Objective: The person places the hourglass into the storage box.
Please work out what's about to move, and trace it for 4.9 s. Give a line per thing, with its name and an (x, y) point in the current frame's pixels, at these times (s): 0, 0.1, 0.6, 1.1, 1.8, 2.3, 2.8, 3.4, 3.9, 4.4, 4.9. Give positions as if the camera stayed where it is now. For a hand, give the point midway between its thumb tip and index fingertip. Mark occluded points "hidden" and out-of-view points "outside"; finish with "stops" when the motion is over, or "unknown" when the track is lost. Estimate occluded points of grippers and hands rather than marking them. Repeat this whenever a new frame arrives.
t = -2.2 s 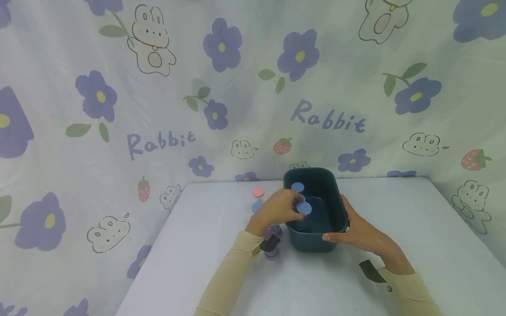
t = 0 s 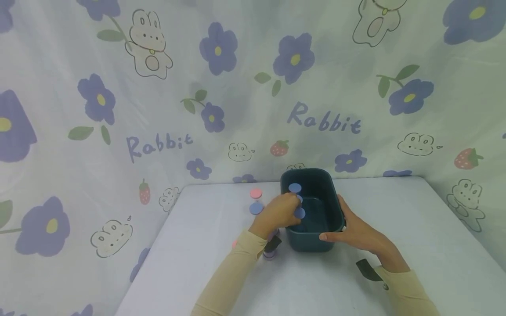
blue hourglass: (256, 212) (256, 212) (256, 212) (256, 212) (256, 212) (256, 212) (256, 212) (258, 213) (254, 213) (247, 209) (244, 203)
left hand: (291, 217) (292, 216) (283, 202) (246, 194) (234, 199) (238, 203) (243, 208) (248, 210) (246, 210) (237, 205) (234, 199)

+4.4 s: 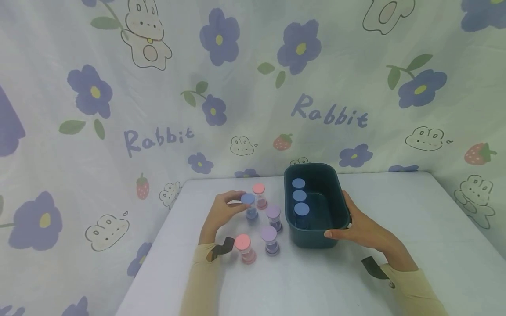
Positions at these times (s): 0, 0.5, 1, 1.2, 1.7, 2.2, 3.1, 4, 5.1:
blue hourglass: (250, 207) (247, 202) (248, 200) (249, 199) (258, 196) (278, 193) (298, 206) (302, 215) (306, 220)
left hand: (239, 201) (236, 196) (236, 194) (235, 194) (243, 191) (264, 187) (285, 200) (292, 211) (297, 216)

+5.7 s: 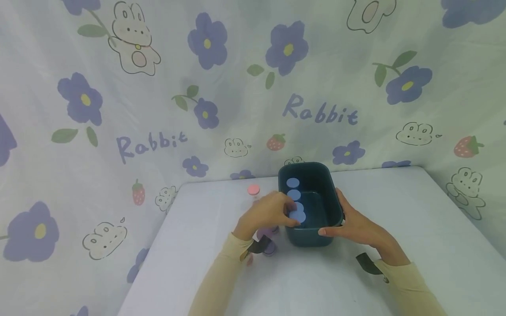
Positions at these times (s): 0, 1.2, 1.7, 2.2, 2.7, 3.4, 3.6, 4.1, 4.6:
left hand: (289, 220) (287, 225) (277, 199) (247, 181) (232, 179) (238, 189) (241, 191) (246, 192) (245, 192)

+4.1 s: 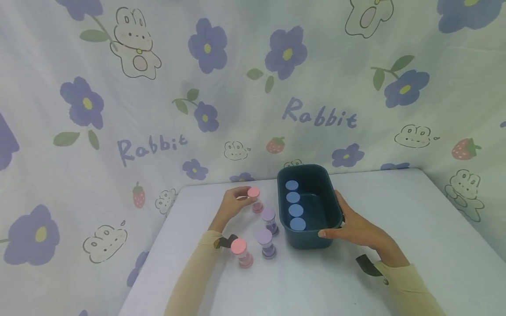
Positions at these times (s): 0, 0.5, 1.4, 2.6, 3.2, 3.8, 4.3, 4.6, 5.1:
pink hourglass: (255, 200) (254, 201) (254, 190) (272, 169) (295, 170) (307, 175) (310, 180) (312, 183) (313, 183)
left hand: (246, 195) (245, 194) (242, 183) (262, 161) (285, 161) (298, 167) (301, 172) (304, 175) (305, 176)

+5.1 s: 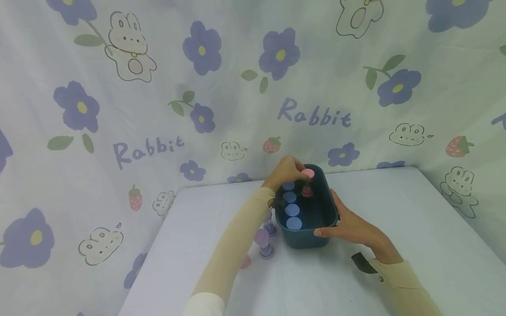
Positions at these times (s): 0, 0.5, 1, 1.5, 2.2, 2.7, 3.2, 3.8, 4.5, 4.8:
left hand: (300, 176) (301, 178) (302, 182) (299, 184) (299, 171) (277, 165) (246, 184) (225, 219) (226, 246) (228, 249)

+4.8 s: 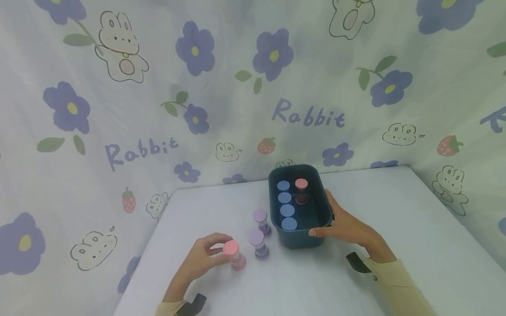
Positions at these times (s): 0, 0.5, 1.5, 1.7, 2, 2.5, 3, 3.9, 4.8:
pink hourglass: (235, 255) (235, 256) (234, 241) (233, 235) (234, 226) (243, 210) (263, 190) (287, 175) (301, 180)
left hand: (223, 250) (223, 251) (219, 234) (219, 227) (221, 218) (229, 202) (251, 182) (277, 165) (292, 170)

